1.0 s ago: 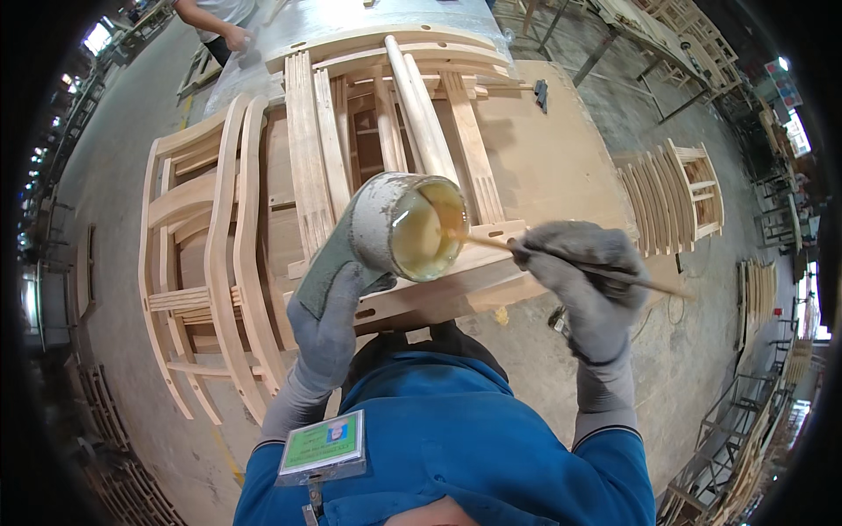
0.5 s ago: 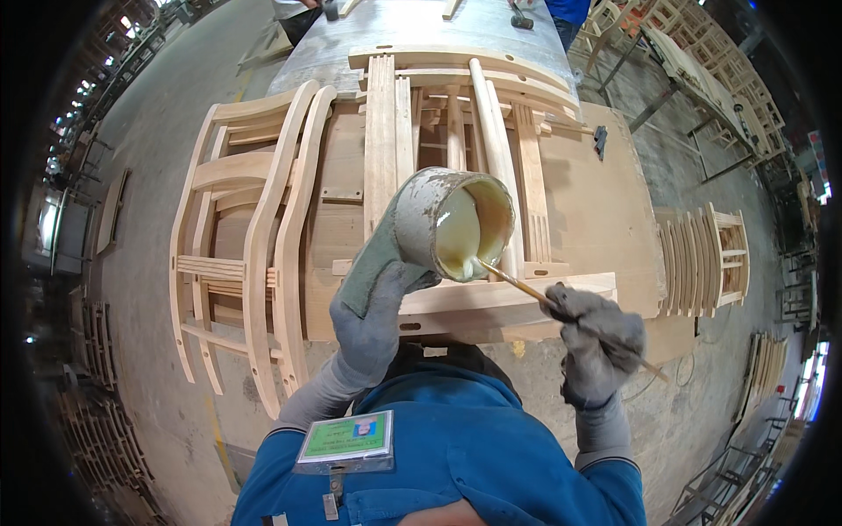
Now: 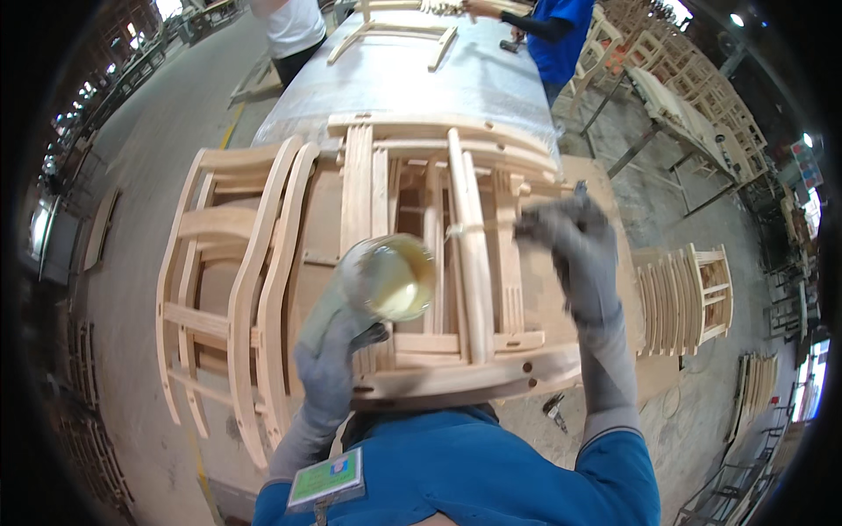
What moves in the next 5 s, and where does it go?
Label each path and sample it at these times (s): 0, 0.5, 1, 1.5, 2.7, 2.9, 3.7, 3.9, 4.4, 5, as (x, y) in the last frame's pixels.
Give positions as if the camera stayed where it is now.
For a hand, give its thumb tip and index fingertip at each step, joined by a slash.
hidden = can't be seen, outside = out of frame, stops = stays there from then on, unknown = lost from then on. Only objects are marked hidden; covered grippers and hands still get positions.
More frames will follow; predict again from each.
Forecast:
white glue cup with green handle: (388, 277) (327, 247) (317, 245) (314, 243) (308, 247) (297, 238) (293, 248) (290, 248) (284, 253) (279, 253)
thin wooden glue stick: (529, 221) (513, 87) (512, 95) (518, 93) (403, 301) (382, 273) (399, 78) (375, 76) (379, 72) (413, 83)
left hand: (343, 322)/(354, 300) (292, 289)/(297, 273) (294, 292)/(293, 272) (288, 292)/(292, 271) (274, 315)/(265, 289) (274, 298)/(263, 273) (273, 297)/(274, 282) (273, 298)/(271, 283) (270, 304)/(265, 288) (257, 306)/(253, 286)
right hand: (547, 213)/(545, 208) (498, 82)/(506, 91) (496, 95)/(505, 99) (502, 90)/(509, 101) (394, 317)/(388, 303) (387, 276)/(386, 253) (381, 76)/(393, 83) (363, 76)/(380, 79) (358, 79)/(375, 78) (407, 76)/(408, 76)

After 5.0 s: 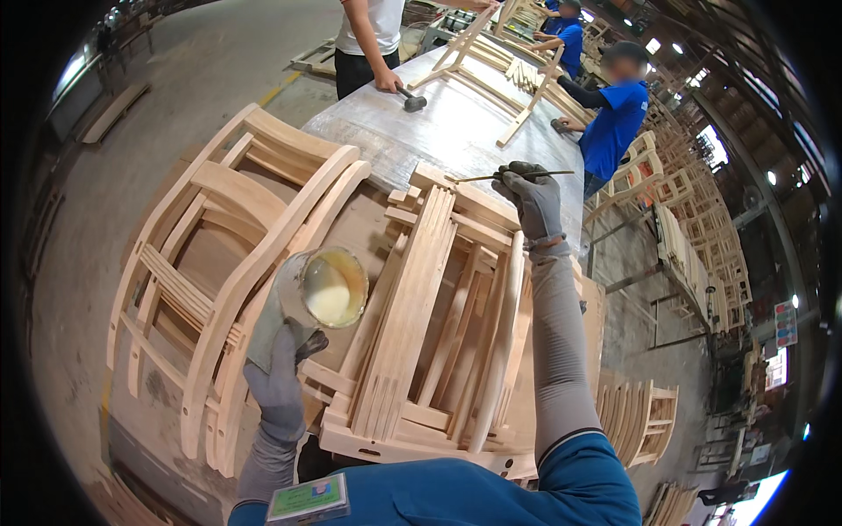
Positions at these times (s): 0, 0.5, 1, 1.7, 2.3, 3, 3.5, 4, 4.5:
white glue cup with green handle: (324, 288) (357, 334) (353, 377) (313, 360) (294, 358) (276, 374) (277, 457) outside outside
thin wooden glue stick: (513, 176) (482, 402) (444, 494) (447, 478) (405, 492) (415, 480) (449, 486) outside outside
left hand: (281, 336)/(279, 309) (298, 378)/(294, 344) (286, 410)/(287, 372) (260, 391)/(268, 371) (242, 386)/(255, 364) (224, 398)/(234, 374) (233, 480)/(241, 458) outside outside
right hand: (514, 168)/(511, 166) (442, 401)/(461, 388) (433, 498)/(450, 497) (446, 476)/(452, 472) (385, 475)/(394, 476) (385, 467)/(396, 466) (449, 492)/(456, 481) outside outside

